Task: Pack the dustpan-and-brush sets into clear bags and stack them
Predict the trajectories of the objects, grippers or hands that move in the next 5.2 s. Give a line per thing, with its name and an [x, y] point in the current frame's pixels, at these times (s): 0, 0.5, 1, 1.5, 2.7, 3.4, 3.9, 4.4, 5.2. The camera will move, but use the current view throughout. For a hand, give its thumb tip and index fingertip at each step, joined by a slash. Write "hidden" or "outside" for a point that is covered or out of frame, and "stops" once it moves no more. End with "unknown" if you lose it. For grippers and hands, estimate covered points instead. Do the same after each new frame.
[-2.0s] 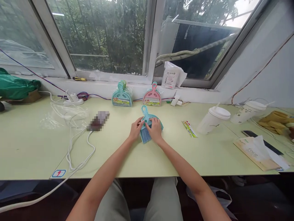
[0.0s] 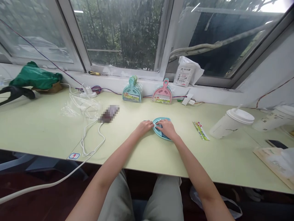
blue dustpan and brush set: [162, 128] [157, 121] [146, 115] [146, 116] [153, 118] [154, 117] [157, 117] [155, 119] [166, 116]
colourful paper label strip: [201, 130] [201, 130] [165, 117] [167, 125] [155, 127] [157, 122] [162, 120] [160, 122] [171, 118]
clear plastic bag: [80, 107] [80, 107] [80, 107] [80, 107] [80, 107] [80, 107] [80, 107] [81, 104] [143, 114]
left hand: [152, 127]/[154, 127] [152, 122]/[150, 117] [143, 116]/[140, 113] [143, 116]/[140, 114] [154, 122]/[148, 117] [152, 122]/[148, 116] [130, 110]/[129, 106] [76, 100]/[69, 93] [147, 115]/[144, 113]
right hand: [157, 127]/[156, 126] [175, 118]/[173, 116] [170, 123]/[165, 121] [165, 123]/[163, 119] [156, 123]/[159, 116] [163, 118]/[172, 115] [160, 122]/[163, 119] [159, 122]/[161, 120] [170, 120]/[172, 118]

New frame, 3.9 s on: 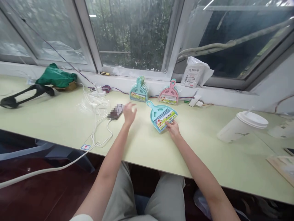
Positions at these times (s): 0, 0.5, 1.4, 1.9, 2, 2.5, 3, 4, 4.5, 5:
blue dustpan and brush set: [162, 116] [160, 119] [170, 116] [166, 122] [167, 121] [164, 117] [167, 112] [168, 109] [167, 109] [170, 111]
colourful paper label strip: [166, 119] [164, 121] [176, 118] [171, 122] [171, 122] [168, 120] [170, 117] [171, 116] [170, 116] [172, 119]
clear plastic bag: [93, 104] [92, 101] [148, 113] [144, 113] [145, 114] [154, 108] [157, 107] [158, 109] [159, 108] [166, 109]
left hand: [136, 108]/[135, 104] [89, 97]/[83, 91] [152, 114]/[149, 112] [148, 116]/[146, 116] [147, 117]/[147, 117] [155, 115]/[158, 112] [159, 112]/[150, 108] [162, 117]/[157, 111] [161, 115]/[155, 111] [165, 117]/[159, 110]
right hand: [165, 121]/[167, 119] [163, 122]/[166, 119] [174, 120]/[177, 118] [170, 125]/[171, 121] [170, 124]/[172, 121] [167, 121]/[168, 119] [169, 118]/[171, 117] [169, 118]/[172, 116] [174, 116]/[173, 115] [180, 114]/[177, 116]

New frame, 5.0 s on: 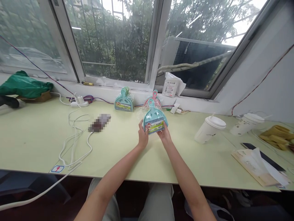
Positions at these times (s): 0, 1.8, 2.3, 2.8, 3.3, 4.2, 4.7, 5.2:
blue dustpan and brush set: [154, 119] [147, 119] [153, 117] [155, 115] [151, 116] [145, 124] [145, 125] [151, 123]
colourful paper label strip: [155, 126] [149, 126] [154, 124] [156, 123] [153, 124] [146, 128] [146, 130] [152, 129]
clear plastic bag: [151, 118] [147, 122] [153, 121] [155, 119] [152, 120] [145, 126] [145, 126] [151, 124]
left hand: [149, 126]/[144, 119] [138, 120]/[147, 119] [136, 116]/[147, 116] [149, 123]/[147, 117] [147, 123]/[145, 118] [140, 127]/[141, 125] [141, 128]/[142, 127] [145, 126]/[140, 119]
right hand: [163, 122]/[161, 124] [152, 127]/[154, 125] [157, 125]/[159, 123] [158, 124]/[159, 121] [157, 124]/[156, 122] [155, 130]/[156, 122] [156, 129]/[155, 130] [159, 129]/[160, 125]

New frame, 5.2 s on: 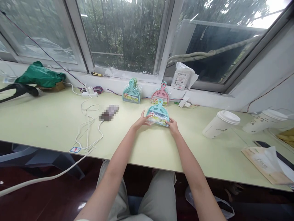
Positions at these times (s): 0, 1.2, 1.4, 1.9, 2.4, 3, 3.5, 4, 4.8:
blue dustpan and brush set: [158, 115] [138, 104] [131, 98] [131, 94] stops
colourful paper label strip: [158, 121] [138, 110] [132, 105] [131, 100] stops
clear plastic bag: [158, 116] [138, 105] [132, 99] [131, 94] stops
pink dustpan: [161, 96] [161, 96] [161, 96] [161, 96] [161, 96] [160, 98] [150, 118] [144, 113] [153, 118]
pink brush with white bristles: [161, 96] [161, 96] [161, 96] [161, 96] [161, 96] [160, 98] [150, 119] [144, 114] [153, 119]
colourful paper label strip: [159, 102] [159, 102] [159, 102] [159, 102] [159, 102] [158, 104] [151, 126] [149, 118] [158, 121]
clear plastic bag: [161, 96] [161, 96] [161, 96] [161, 96] [161, 96] [160, 99] [150, 119] [142, 114] [145, 116]
left hand: [152, 117]/[148, 110] [129, 108]/[128, 106] [124, 104]/[122, 101] [126, 100]/[120, 95] [125, 98]/[121, 94] [134, 108]/[137, 108] [143, 117]/[145, 116] [139, 115]/[140, 111] [139, 111]/[143, 115]
right hand: [165, 121]/[166, 117] [147, 112]/[147, 105] [140, 107]/[141, 100] [138, 102]/[141, 94] [143, 97]/[149, 93] [166, 105]/[166, 105] [162, 118]/[161, 119] [152, 120]/[150, 125] [159, 120]/[160, 117]

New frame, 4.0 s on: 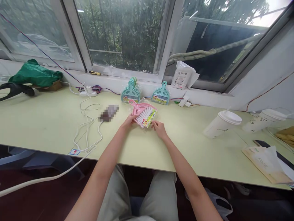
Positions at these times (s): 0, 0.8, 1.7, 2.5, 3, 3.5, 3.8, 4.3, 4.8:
pink dustpan: [144, 114] [153, 119] [165, 115] [152, 118] [149, 117] [148, 122] [151, 127] [156, 124] [151, 112]
pink brush with white bristles: [144, 114] [154, 119] [166, 115] [152, 119] [149, 118] [149, 124] [149, 129] [153, 127] [154, 127]
colourful paper label strip: [150, 118] [159, 121] [169, 119] [156, 122] [155, 123] [187, 121] stops
clear plastic bag: [143, 114] [145, 116] [88, 103] stops
left hand: [139, 115]/[140, 112] [139, 111]/[143, 115] [119, 108]/[117, 106] [144, 119]/[144, 117] [143, 114]/[144, 114] [143, 114]/[146, 116] [149, 118]/[152, 120] [150, 115]/[154, 114] [145, 114]/[147, 108]
right hand: [152, 121]/[150, 126] [160, 120]/[161, 117] [168, 119]/[170, 118] [157, 121]/[159, 119] [152, 124]/[153, 123] [162, 118]/[160, 119] [154, 121]/[153, 122] [156, 118]/[157, 120] [155, 119]/[157, 119]

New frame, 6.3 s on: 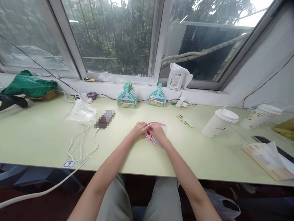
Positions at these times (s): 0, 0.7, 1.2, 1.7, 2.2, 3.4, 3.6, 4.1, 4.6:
pink dustpan: [156, 134] [156, 129] [153, 125] [138, 117] [142, 120] [149, 121] [150, 120] [151, 121] [154, 120]
pink brush with white bristles: [155, 134] [156, 129] [154, 127] [139, 119] [142, 121] [149, 121] [151, 121] [151, 122] [155, 120]
colourful paper label strip: [185, 121] [185, 121] [185, 121] [165, 124] [162, 123] [153, 124] [154, 122] [155, 124] [158, 122]
clear plastic bag: [83, 110] [83, 110] [83, 110] [83, 110] [83, 110] [83, 110] [81, 110] [81, 111] [113, 108]
left hand: [146, 130]/[149, 128] [146, 130]/[148, 130] [152, 127]/[151, 123] [132, 114]/[132, 111] [139, 119]/[137, 115] [129, 113]/[128, 111] [102, 111]/[93, 105] [78, 119]/[69, 116] [123, 115]/[109, 113]
right hand: [149, 129]/[148, 129] [150, 127]/[150, 130] [162, 119]/[159, 118] [168, 121]/[166, 122] [161, 123]/[160, 120] [153, 124]/[155, 121] [154, 124]/[156, 121] [154, 124]/[156, 122] [158, 123]/[160, 120]

